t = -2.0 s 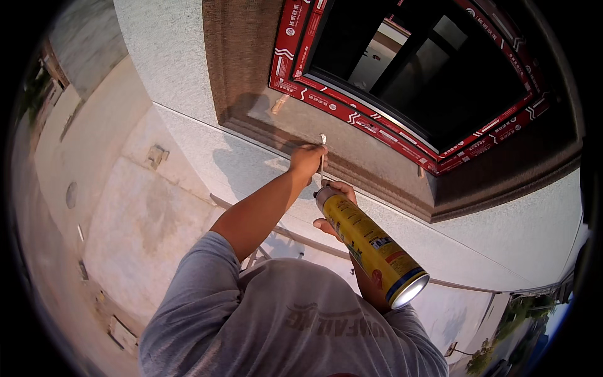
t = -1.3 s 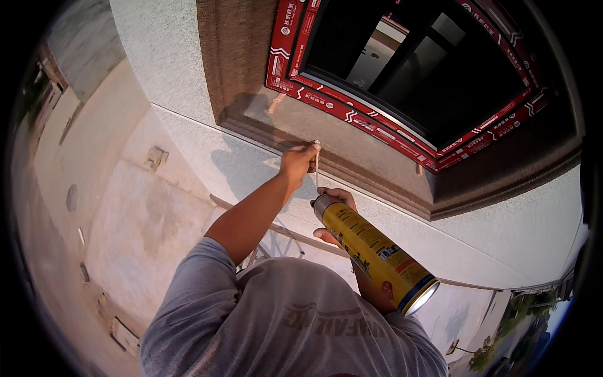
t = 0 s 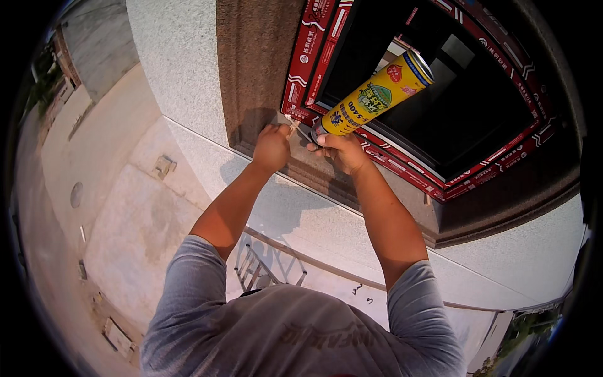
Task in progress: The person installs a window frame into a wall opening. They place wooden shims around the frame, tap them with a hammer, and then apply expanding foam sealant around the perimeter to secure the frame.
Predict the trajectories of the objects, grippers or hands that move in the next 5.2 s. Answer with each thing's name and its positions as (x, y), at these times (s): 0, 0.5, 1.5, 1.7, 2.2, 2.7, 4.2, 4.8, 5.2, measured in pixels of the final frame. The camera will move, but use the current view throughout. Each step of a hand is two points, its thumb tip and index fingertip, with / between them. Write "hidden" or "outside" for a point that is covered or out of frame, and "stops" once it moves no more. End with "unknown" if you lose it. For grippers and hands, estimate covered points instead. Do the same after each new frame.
yellow expanding foam can with straw nozzle: (374, 96) (362, 91) (385, 150) (378, 138) (391, 166) (390, 180) (350, 125) (369, 124) (365, 113)
left hand: (283, 140)/(287, 134) (289, 139)/(293, 130) (306, 157)/(309, 142) (299, 146)/(301, 135) (298, 148)/(301, 137) (281, 149)/(287, 129) (293, 37)/outside stops
right hand: (319, 137)/(319, 128) (300, 126)/(304, 120) (320, 162)/(321, 146) (315, 152)/(314, 137) (323, 173)/(325, 141) (313, 191)/(317, 143) (278, 147)/(291, 127) (279, 136)/(297, 110) (280, 130)/(296, 108)

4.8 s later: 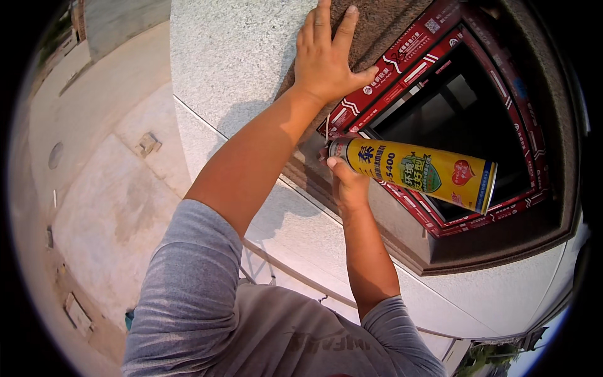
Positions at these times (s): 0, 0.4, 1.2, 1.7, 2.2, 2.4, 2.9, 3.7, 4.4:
yellow expanding foam can with straw nozzle: (413, 170) (411, 159) (434, 168) (434, 166) (444, 149) (445, 161) (453, 147) (475, 141) (498, 127)
right hand: (328, 160)/(345, 136) (328, 154)/(344, 134) (347, 148)/(364, 125) (346, 143)/(364, 122) (351, 124)/(370, 107) (353, 128)/(373, 109) (360, 112)/(378, 98) (387, 94)/(396, 86) (407, 72)/(415, 66)

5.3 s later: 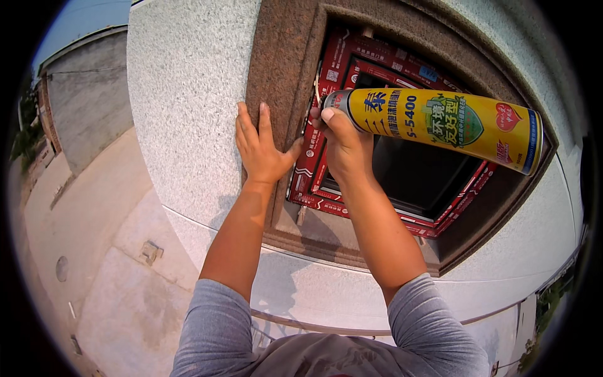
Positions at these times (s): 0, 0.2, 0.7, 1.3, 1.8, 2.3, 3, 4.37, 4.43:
yellow expanding foam can with straw nozzle: (435, 119) (440, 100) (447, 102) (444, 68) (470, 90) (478, 80) (469, 4) (510, 50) (513, 53)
right hand: (327, 112)/(333, 103) (330, 96)/(337, 89) (336, 86)/(338, 81) (336, 56)/(339, 55) (376, 51)/(369, 53) (381, 44)/(378, 45) (361, 31)/(372, 30) (432, 46)/(424, 48) (435, 48)/(426, 49)

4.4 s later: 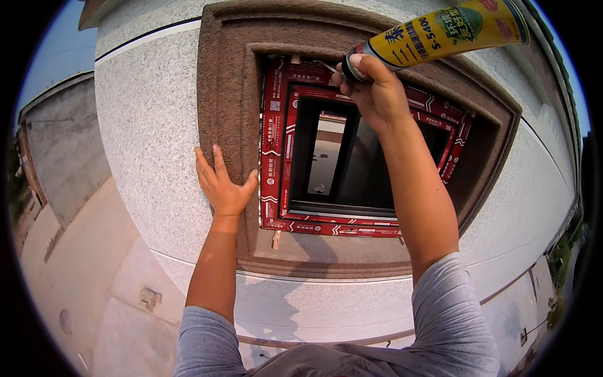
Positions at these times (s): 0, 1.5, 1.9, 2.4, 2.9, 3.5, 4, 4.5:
yellow expanding foam can with straw nozzle: (439, 35) (478, 53) (485, 57) (503, 67) (505, 70) (518, 78) (520, 83) (519, 86)
right hand: (356, 57)/(351, 60) (401, 69)/(403, 70) (415, 72)/(415, 75) (435, 81)/(434, 81) (443, 84)/(440, 84) (460, 90)/(456, 91) (464, 96)/(460, 96) (471, 101)/(469, 101)

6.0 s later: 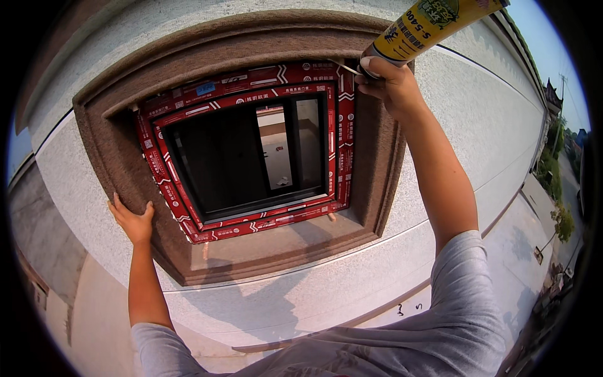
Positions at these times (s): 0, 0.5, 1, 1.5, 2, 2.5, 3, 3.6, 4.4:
yellow expanding foam can with straw nozzle: (430, 23) (432, 38) (408, 42) (396, 42) (393, 40) (410, 52) (409, 56) (410, 74) (427, 107)
right hand: (364, 63)/(367, 57) (392, 66)/(389, 65) (379, 51)/(380, 50) (371, 52)/(372, 48) (368, 50)/(371, 47) (378, 68)/(384, 64) (374, 77)/(380, 73) (371, 104)/(376, 102) (373, 146)/(378, 143)

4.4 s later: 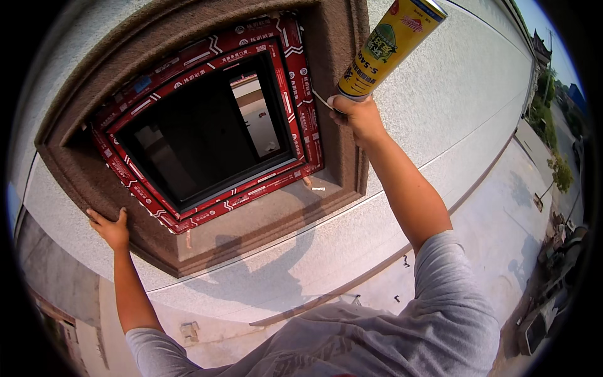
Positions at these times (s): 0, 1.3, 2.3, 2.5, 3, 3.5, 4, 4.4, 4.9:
yellow expanding foam can with straw nozzle: (388, 47) (386, 113) (374, 138) (372, 147) (371, 152) (370, 150) (367, 146) (360, 140) (350, 148)
right hand: (330, 100)/(337, 95) (334, 151)/(342, 145) (331, 173)/(340, 160) (331, 180)/(340, 166) (333, 185)/(342, 171) (333, 188)/(339, 181) (331, 190)/(336, 183) (328, 187)/(331, 181) (317, 194)/(321, 186)

